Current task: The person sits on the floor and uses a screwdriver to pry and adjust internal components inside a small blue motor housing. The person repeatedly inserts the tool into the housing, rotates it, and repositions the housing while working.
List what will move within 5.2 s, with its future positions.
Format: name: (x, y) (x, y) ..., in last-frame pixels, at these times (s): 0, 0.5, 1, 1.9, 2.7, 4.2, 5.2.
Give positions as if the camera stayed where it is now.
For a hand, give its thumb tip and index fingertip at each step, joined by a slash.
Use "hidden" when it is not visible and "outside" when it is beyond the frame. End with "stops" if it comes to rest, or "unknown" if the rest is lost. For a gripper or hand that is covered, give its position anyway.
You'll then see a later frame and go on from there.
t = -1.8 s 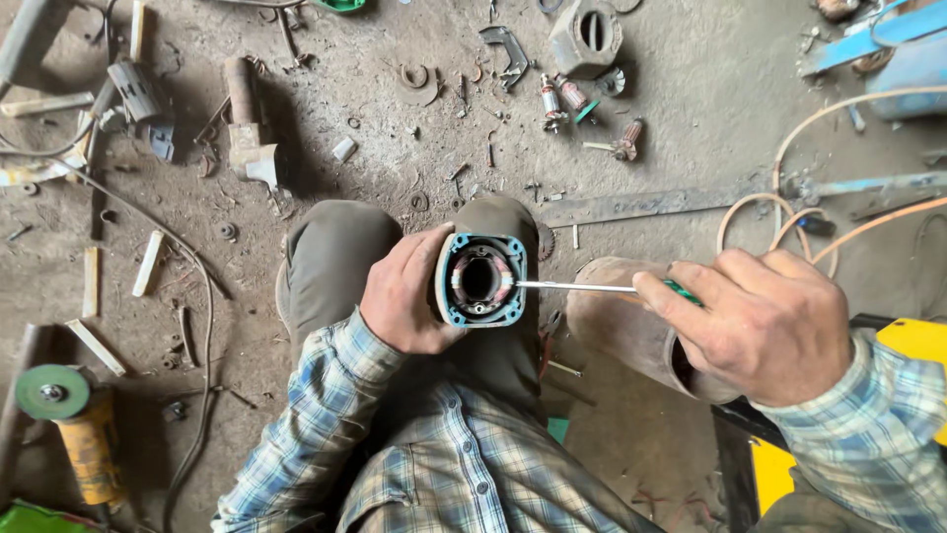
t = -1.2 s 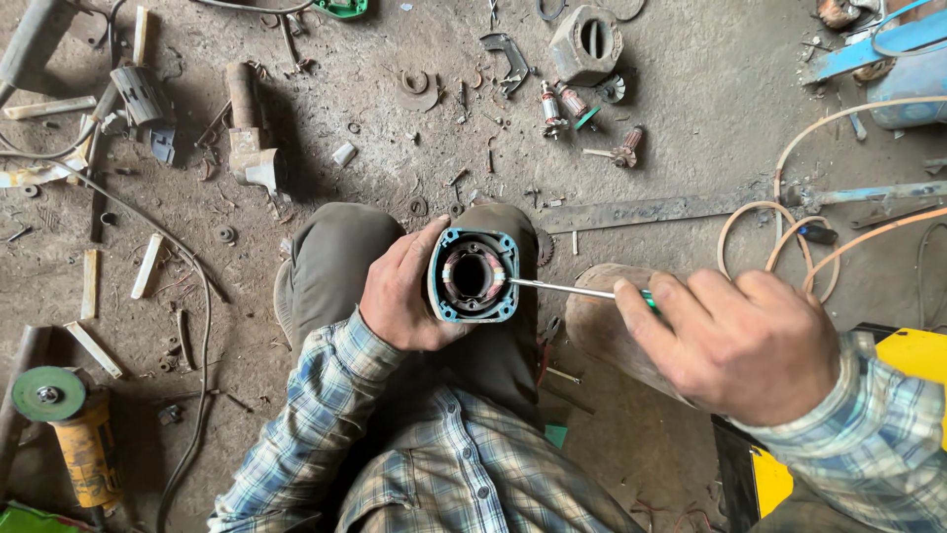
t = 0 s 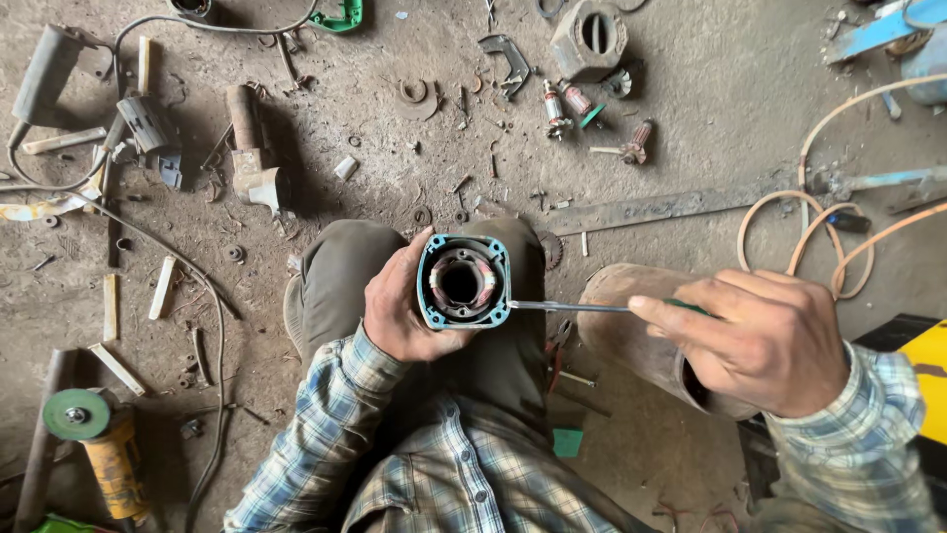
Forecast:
blue motor housing: (463, 281) (465, 288) (426, 277) (447, 289) (431, 297) stops
green-handled screwdriver: (621, 308) (595, 302) (581, 261) (487, 237) (409, 282) (440, 417) (558, 301)
silver socket wrench: (574, 378) (574, 378) (574, 378) hidden hidden hidden (680, 340)
left hand: (468, 324)/(426, 228) (468, 326)/(428, 230) (444, 322)/(394, 238) (448, 325)/(429, 243) (417, 312)/(438, 325) (370, 413)/(391, 395) (529, 323)/(567, 311)
right hand: (679, 323)/(638, 298) (665, 321)/(611, 296) (580, 294)/(579, 266) (506, 283)/(494, 253) (446, 313)/(429, 301) (532, 357)/(541, 344) (604, 374)/(605, 351)

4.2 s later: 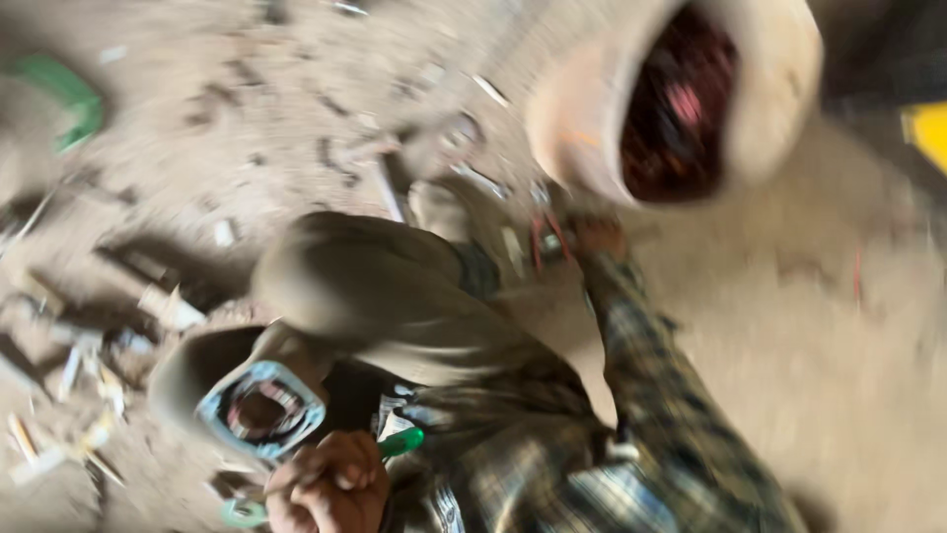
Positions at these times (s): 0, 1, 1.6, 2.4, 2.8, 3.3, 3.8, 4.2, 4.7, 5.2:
green-handled screwdriver: (388, 447) (307, 394) (297, 414) (379, 251) (350, 373) (343, 386) (343, 387) (359, 387) (379, 399) (395, 390)
silver socket wrench: hidden (500, 262) (361, 311) (387, 214) (407, 296) (430, 311) (433, 314) (479, 304) (515, 426) (546, 231)
left hand: (303, 496)/(316, 469) (311, 417)/(308, 413) (294, 439)/(289, 447) (135, 522)/outside (297, 431)/(296, 405) (298, 439)/(298, 409) (303, 428)/(282, 402) (331, 428)/(312, 394) (361, 425)/(346, 406) (374, 405)/(373, 366)
right hand: (564, 240)/(569, 219) (511, 342)/(494, 322) (429, 355)/(411, 334) (368, 272)/(368, 241) (414, 347)/(404, 316) (422, 361)/(404, 333) (420, 350)/(392, 328) (414, 386)/(412, 329) (420, 405)/(413, 374) (526, 270)/(510, 263)

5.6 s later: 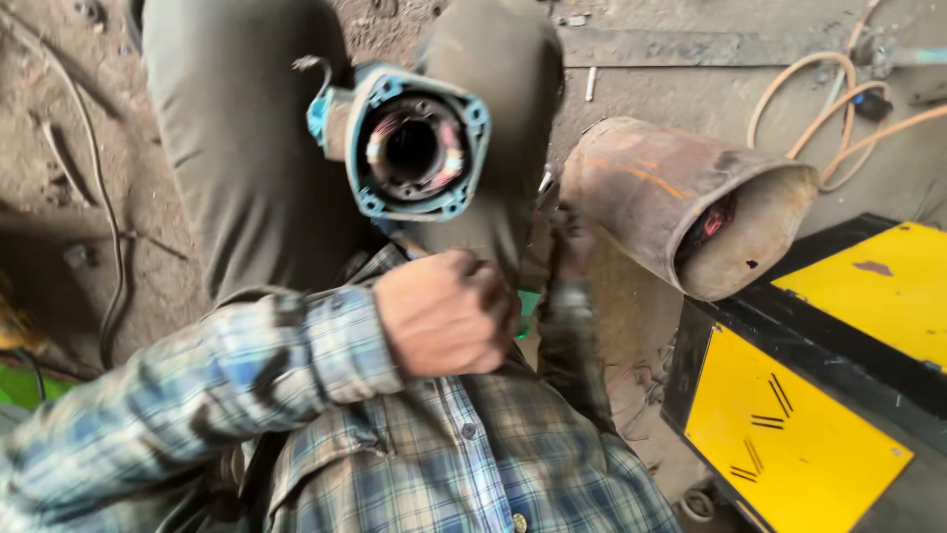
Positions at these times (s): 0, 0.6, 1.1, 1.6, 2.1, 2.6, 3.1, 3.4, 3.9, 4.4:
blue motor housing: (414, 145) (414, 145) (439, 152) (445, 152) (457, 155) (447, 169) (451, 174) (459, 182) (459, 220) (463, 195)
green-handled screwdriver: (515, 301) (581, 253) (595, 248) (593, 253) (569, 235) (522, 223) (611, 249) (548, 230) (618, 266) (635, 251)
silver socket wrench: (545, 190) hidden hidden hidden hidden (550, 241) stops
left hand: (483, 315)/(470, 297) (436, 269)/(425, 129) (422, 217)/(418, 43) (441, 193)/(416, 45) (425, 223)/(441, 65) (418, 229)/(434, 95) (456, 233)/(438, 90) (469, 234)/(448, 90) (457, 301)/(454, 127) (461, 287)/(456, 99)
right hand: (557, 212)/(563, 195) (611, 289)/(617, 258) (647, 286)/(652, 251) (654, 289)/(640, 248) (604, 267)/(605, 246) (546, 251)/(548, 234) (642, 276)/(649, 249) (588, 257)/(588, 227) (658, 293)/(662, 261) (692, 284)/(691, 247)

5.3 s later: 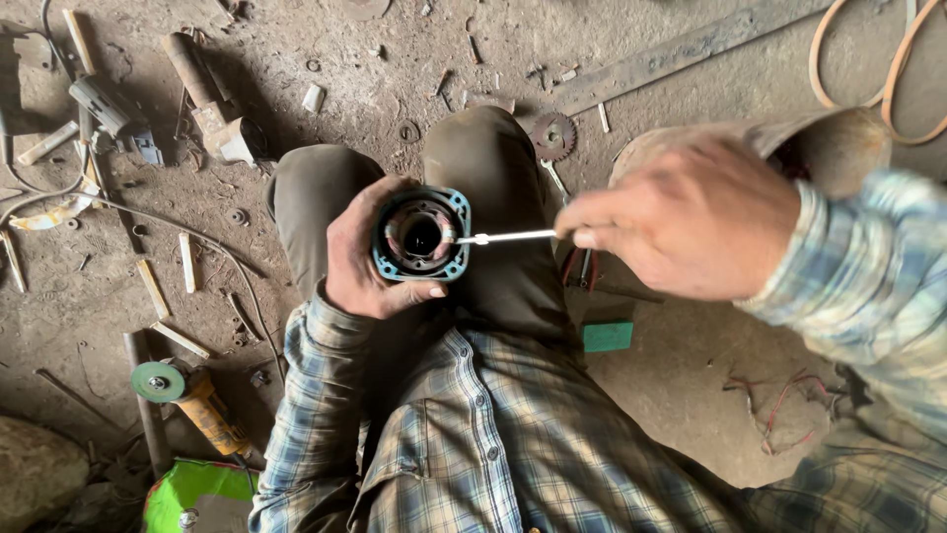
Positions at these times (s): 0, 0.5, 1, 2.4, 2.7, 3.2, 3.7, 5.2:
blue motor housing: (422, 234) (446, 240) (456, 245) (436, 245) (411, 227) (429, 212) (436, 211) (157, 250)
green-handled screwdriver: (545, 234) (560, 265) (547, 273) (493, 223) (541, 276) (569, 286) (560, 269) (531, 211)
long flat metal rod: (627, 293) (627, 293) hidden hidden hidden hidden hidden (603, 264)
left hand: (441, 295)/(406, 183) (471, 297)/(430, 206) (476, 301)/(434, 205) (435, 294)/(395, 183) (438, 272)/(382, 173) (459, 245)/(373, 176) (462, 241)/(381, 168) (395, 261)/(381, 218)
right hand: (599, 237)/(582, 235) (602, 273)/(596, 264) (577, 283)/(575, 278) (508, 272)/(507, 245) (572, 313)/(563, 279) (605, 322)/(590, 286) (603, 306)/(584, 271) (561, 260)/(566, 256)

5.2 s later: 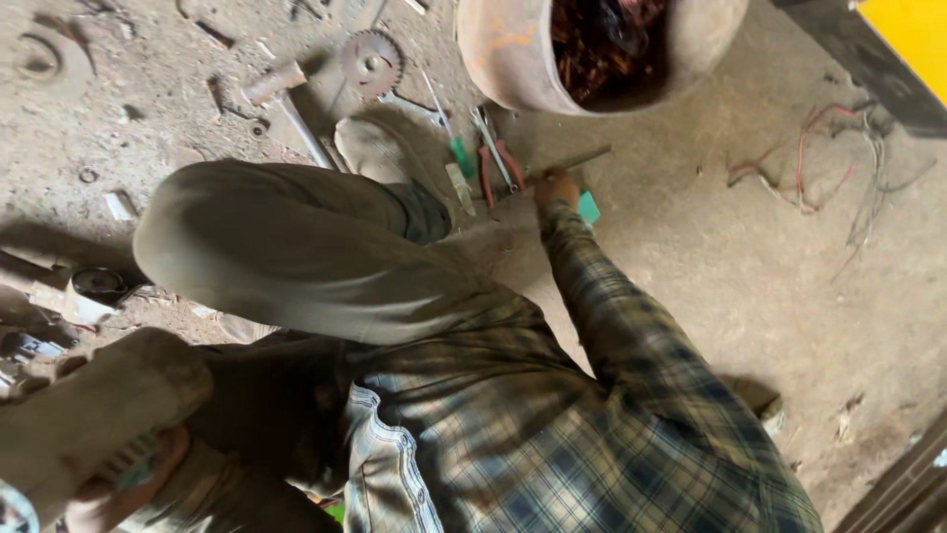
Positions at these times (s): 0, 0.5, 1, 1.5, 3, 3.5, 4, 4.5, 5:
blue motor housing: (96, 422) (173, 340) (197, 252) (204, 226) (261, 204) (269, 198) (273, 211) (231, 206) (259, 213)
long flat metal rod: (577, 160) (581, 181) (587, 207) (366, 276) (263, 216) (262, 213) (305, 205) (316, 215) (312, 154)
left hand: (341, 289)/(306, 254) (250, 344)/(164, 319) (236, 243)/(166, 262) (232, 216)/(178, 247) (210, 201)/(219, 200) (212, 188)/(231, 191) (220, 191)/(231, 194) (187, 216)/(204, 209) (204, 212)/(222, 219)
right hand: (533, 177)/(538, 168) (512, 161)/(515, 153) (600, 231)/(603, 225) (399, 291)/(382, 275) (299, 201)/(291, 196) (301, 196)/(290, 195) (329, 188)/(348, 183) (335, 214)/(354, 216) (349, 190)/(353, 200)

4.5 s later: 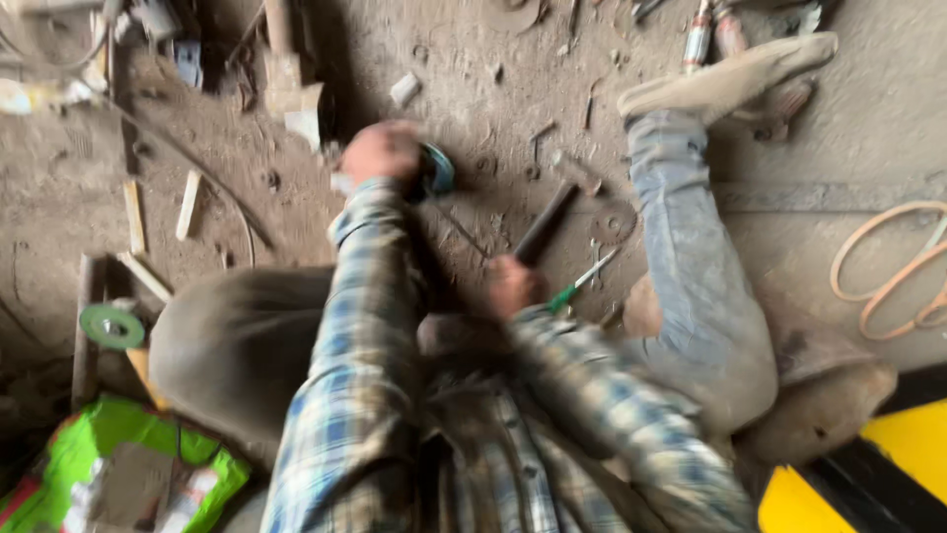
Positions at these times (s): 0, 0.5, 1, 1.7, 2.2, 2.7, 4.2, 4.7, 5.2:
blue motor housing: (432, 169) (442, 196) (454, 159) (469, 167) (464, 161) (436, 169) (447, 171) (426, 164) (451, 145)
long flat metal rod: (469, 240) (516, 211) (500, 238) (515, 229) (509, 215) (477, 218) (509, 215) (490, 229) (569, 224)
left hand: (401, 138)/(406, 139) (416, 152)/(409, 161) (415, 147)/(402, 130) (473, 131)/(464, 124) (464, 122)/(457, 124) (421, 129)/(428, 130) (437, 128)/(430, 126) (416, 118)/(413, 127) (382, 114)/(381, 108)
right hand: (489, 262)/(486, 267) (508, 256)/(499, 260) (518, 284)/(520, 259) (553, 273)/(546, 251) (558, 259)/(547, 238) (514, 263)/(510, 244) (536, 250)/(533, 235) (517, 254)/(519, 243) (611, 280)/(606, 256)

